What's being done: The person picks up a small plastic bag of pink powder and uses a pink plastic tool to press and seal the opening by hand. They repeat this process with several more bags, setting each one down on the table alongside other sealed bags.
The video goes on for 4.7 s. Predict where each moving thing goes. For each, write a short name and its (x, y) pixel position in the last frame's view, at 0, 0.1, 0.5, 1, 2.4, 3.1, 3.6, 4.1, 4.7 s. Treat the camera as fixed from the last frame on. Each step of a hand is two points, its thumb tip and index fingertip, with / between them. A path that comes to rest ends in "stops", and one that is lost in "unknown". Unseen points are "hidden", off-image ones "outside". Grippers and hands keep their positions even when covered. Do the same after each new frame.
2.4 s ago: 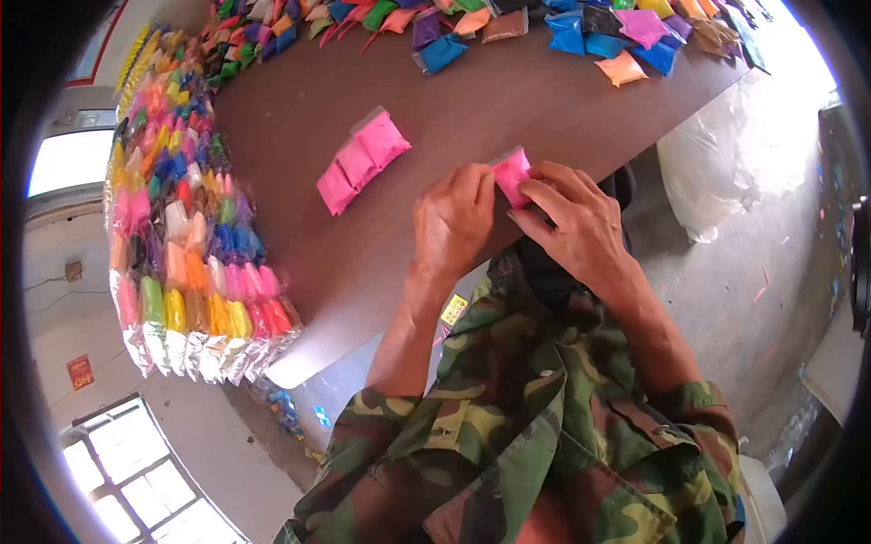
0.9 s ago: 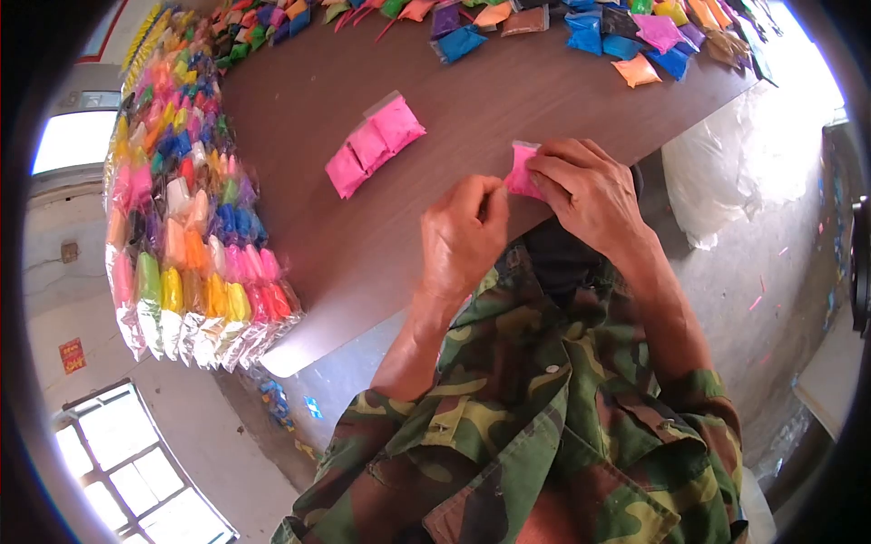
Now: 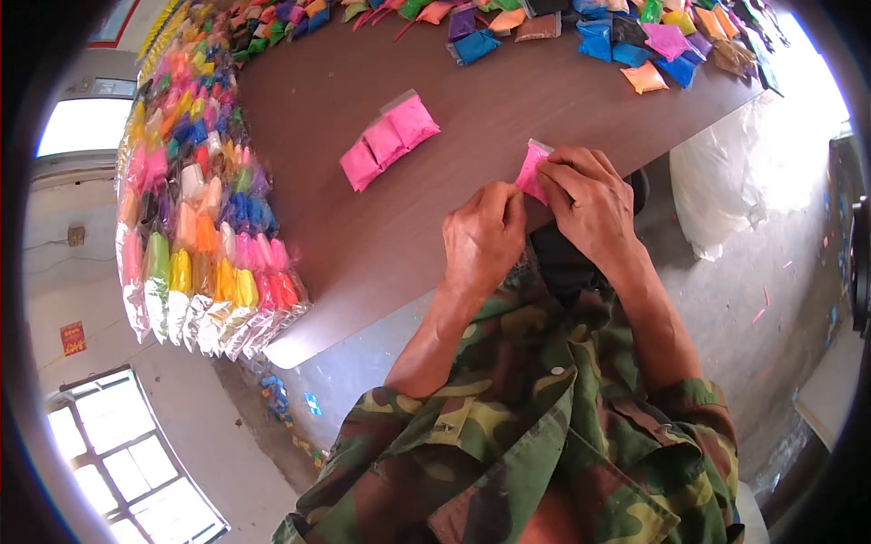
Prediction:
small bag of pink powder: (536, 173) (536, 172) (535, 175) (535, 174) (374, 203) (375, 203) (379, 207) (388, 192) (385, 209)
thin pink plastic tool: (507, 181) (507, 182) (502, 164) (495, 142) (349, 234) stops
left hand: (510, 192)/(506, 194) (495, 192)/(492, 192) (515, 161)/(510, 160) (491, 154)/(484, 154) (346, 244)/(346, 245) stops
right hand: (552, 178)/(547, 171) (550, 178)/(547, 171) (552, 179)/(549, 174) (549, 179)/(546, 173) (379, 239)/(364, 217) (379, 239)/(364, 215) (389, 239)/(372, 212) (410, 235)/(387, 204) (403, 231)/(390, 217)

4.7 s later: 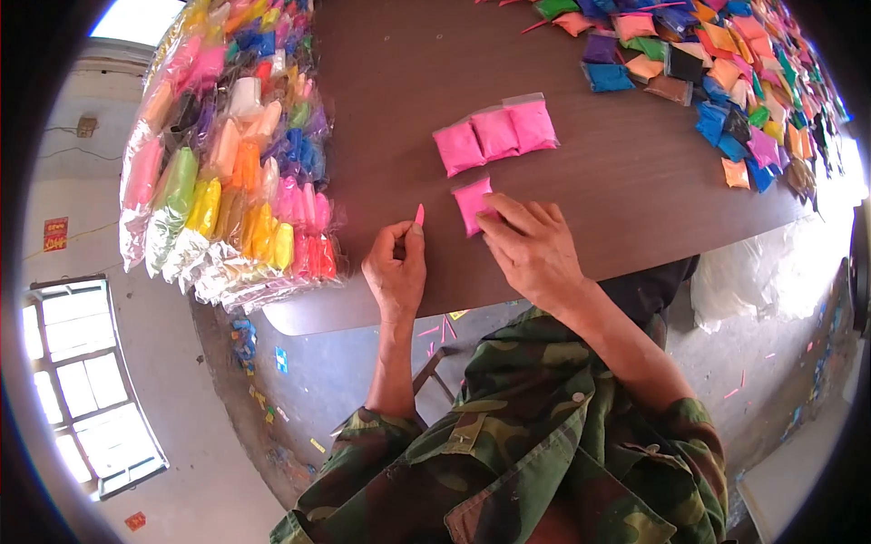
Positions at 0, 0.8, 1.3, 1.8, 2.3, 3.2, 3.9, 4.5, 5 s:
small bag of pink powder: hidden hidden hidden hidden hidden (776, 170) (649, 230) (625, 242) (617, 267)
thin pink plastic tool: (419, 216) (418, 218) (413, 217) (411, 214) (407, 216) (413, 214) (419, 213) (394, 219) (577, 256)
left hand: (415, 226)/(413, 228) (414, 228)/(408, 225) (411, 226)/(407, 226) (411, 222)/(405, 223) (408, 221)/(403, 223) (411, 224)/(405, 221) (416, 224)/(412, 224) (394, 230)/(393, 225) (607, 275)/(590, 244)
right hand: (494, 238)/(486, 220) (539, 259)/(536, 241) (655, 229)/(662, 214) (784, 201)/(785, 193) (792, 114)/(792, 117) (788, 171)/(770, 150) (658, 215)/(635, 211) (636, 247)/(612, 224) (623, 281)/(614, 253)

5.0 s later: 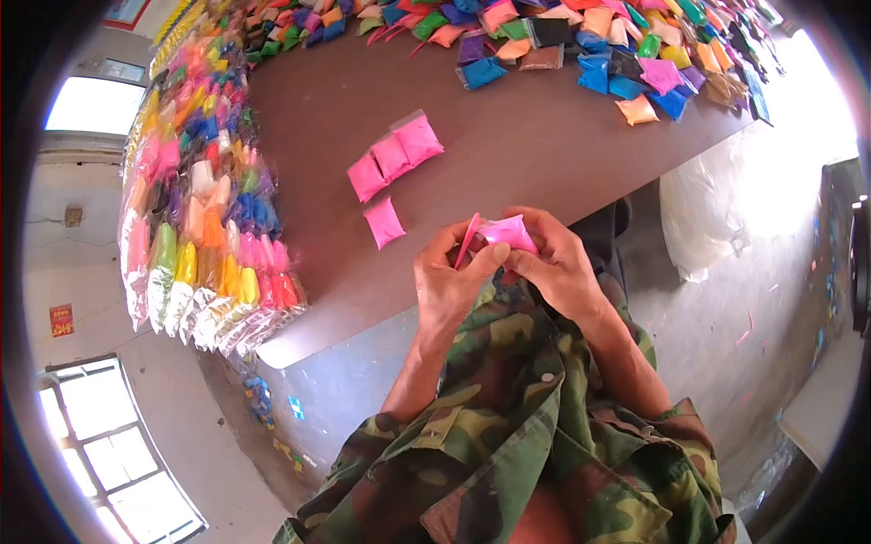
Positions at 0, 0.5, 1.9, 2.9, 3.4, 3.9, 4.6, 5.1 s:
small bag of pink powder: (508, 235) (517, 249) (535, 249) (537, 252) (537, 252) (542, 237) (541, 236) (536, 249)
thin pink plastic tool: (468, 237) (488, 245) (506, 247) (508, 246) (510, 244) (511, 253) (508, 253) (505, 245)
left hand: (499, 245)/(482, 223) (513, 254)/(501, 246) (532, 258)/(525, 257) (526, 252)/(526, 250) (526, 250)/(525, 247) (529, 254)/(524, 250) (527, 259)/(520, 258) (528, 246)/(520, 245)
right hand: (509, 245)/(500, 224) (522, 258)/(513, 245) (550, 240)/(529, 236) (546, 247)/(532, 233) (545, 246)/(530, 238) (550, 239)/(534, 232) (549, 246)/(533, 236) (542, 250)/(530, 236)

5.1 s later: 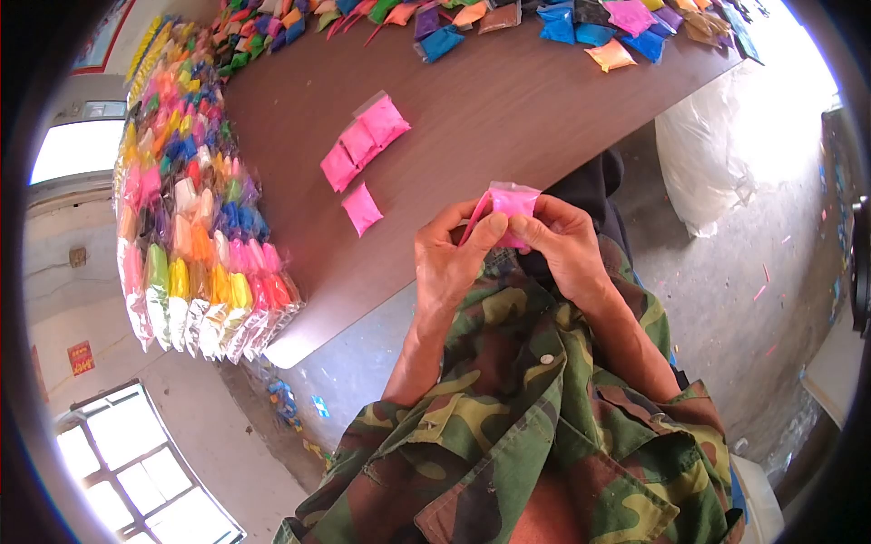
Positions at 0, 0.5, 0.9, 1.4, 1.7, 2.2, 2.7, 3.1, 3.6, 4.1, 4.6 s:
small bag of pink powder: (512, 214) (507, 220) (505, 225) (513, 221) (520, 212) (522, 209) (524, 204) (533, 198) (509, 217) (517, 222) (536, 146)
thin pink plastic tool: (478, 214) (476, 215) (475, 213) (487, 226) (491, 227) (494, 226) (492, 228) (475, 214) (482, 223) (489, 226) (467, 203)
left hand: (501, 211)/(496, 212) (494, 215)/(494, 216) (492, 216)/(491, 214) (511, 225)/(503, 230) (518, 231)/(510, 228) (522, 232)/(513, 229) (522, 239)/(511, 224) (496, 226)/(494, 218) (504, 228)/(500, 232) (511, 229)/(504, 236) (471, 213)/(473, 204)
right hand: (517, 214)/(505, 201) (514, 216)/(499, 210) (510, 219)/(498, 215) (523, 207)/(509, 207) (530, 200)/(515, 198) (540, 190)/(522, 189) (545, 186)/(527, 188) (552, 184)/(538, 187) (519, 210)/(506, 201) (531, 204)/(514, 204) (531, 155)/(537, 124)

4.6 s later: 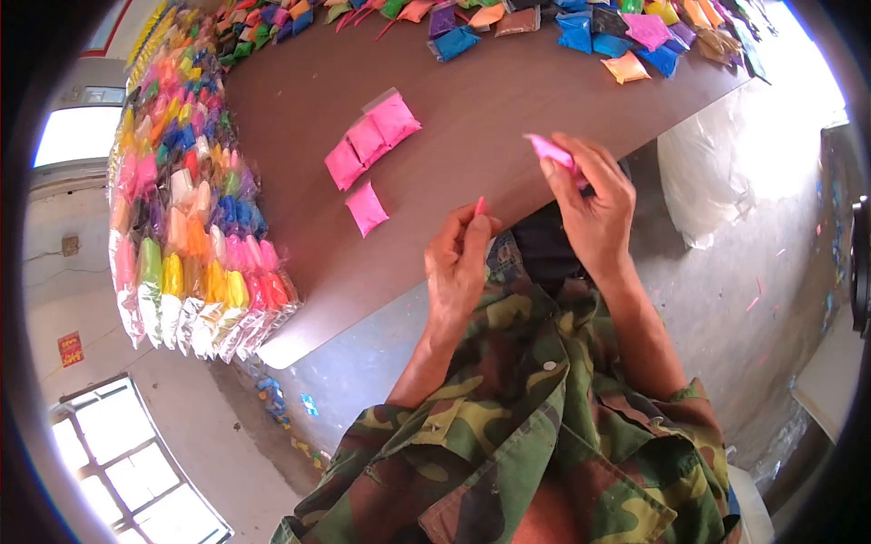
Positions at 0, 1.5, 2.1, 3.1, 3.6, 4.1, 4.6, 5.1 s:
small bag of pink powder: (555, 155) (534, 160) stops
thin pink plastic tool: (479, 208) (524, 143) (525, 137) (534, 125) (507, 148) (509, 155) (511, 163) (513, 171)
left hand: (483, 219)/(484, 209) (513, 145)/(509, 148) (515, 139)/(512, 141) (526, 125)/(519, 126) (498, 155)/(492, 158) (510, 168)/(504, 171) (516, 173)/(508, 175) (509, 177)/(502, 180)
right hand: (549, 164)/(558, 133) (531, 177)/(528, 159) (533, 172)/(536, 157) (533, 183)/(544, 166) (531, 182)/(545, 167) (541, 183)/(544, 164) (548, 177)/(546, 164) (551, 175)/(547, 163)

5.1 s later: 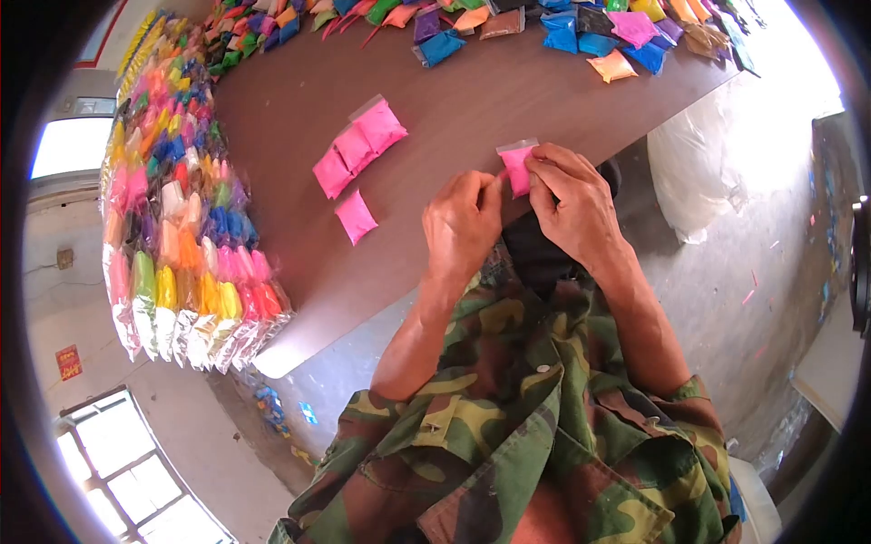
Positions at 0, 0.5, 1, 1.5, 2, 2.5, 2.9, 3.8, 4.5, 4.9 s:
small bag of pink powder: (520, 167) (520, 168) (521, 167) (512, 166) (510, 167) (511, 167) (512, 168) (521, 167) (515, 158) (523, 146)
thin pink plastic tool: (501, 174) (494, 168) hidden hidden hidden (469, 166) (470, 163) (466, 162) (463, 158) (461, 154)
left hand: (497, 181)/(489, 183) (489, 178)/(481, 182) (498, 183)/(491, 189) (491, 187)/(485, 192) (486, 186)/(479, 192) (465, 175)/(460, 180) (465, 172)/(457, 176) (462, 168)/(457, 176) (462, 165)/(457, 169) (459, 160)/(452, 167)
right hand: (539, 177)/(534, 165) (535, 176)/(533, 165) (532, 176)/(536, 167) (529, 172)/(524, 161) (527, 170)/(522, 164) (530, 172)/(525, 168) (528, 170)/(523, 162) (499, 217)/(503, 177) (511, 199)/(501, 176) (539, 183)/(529, 159)

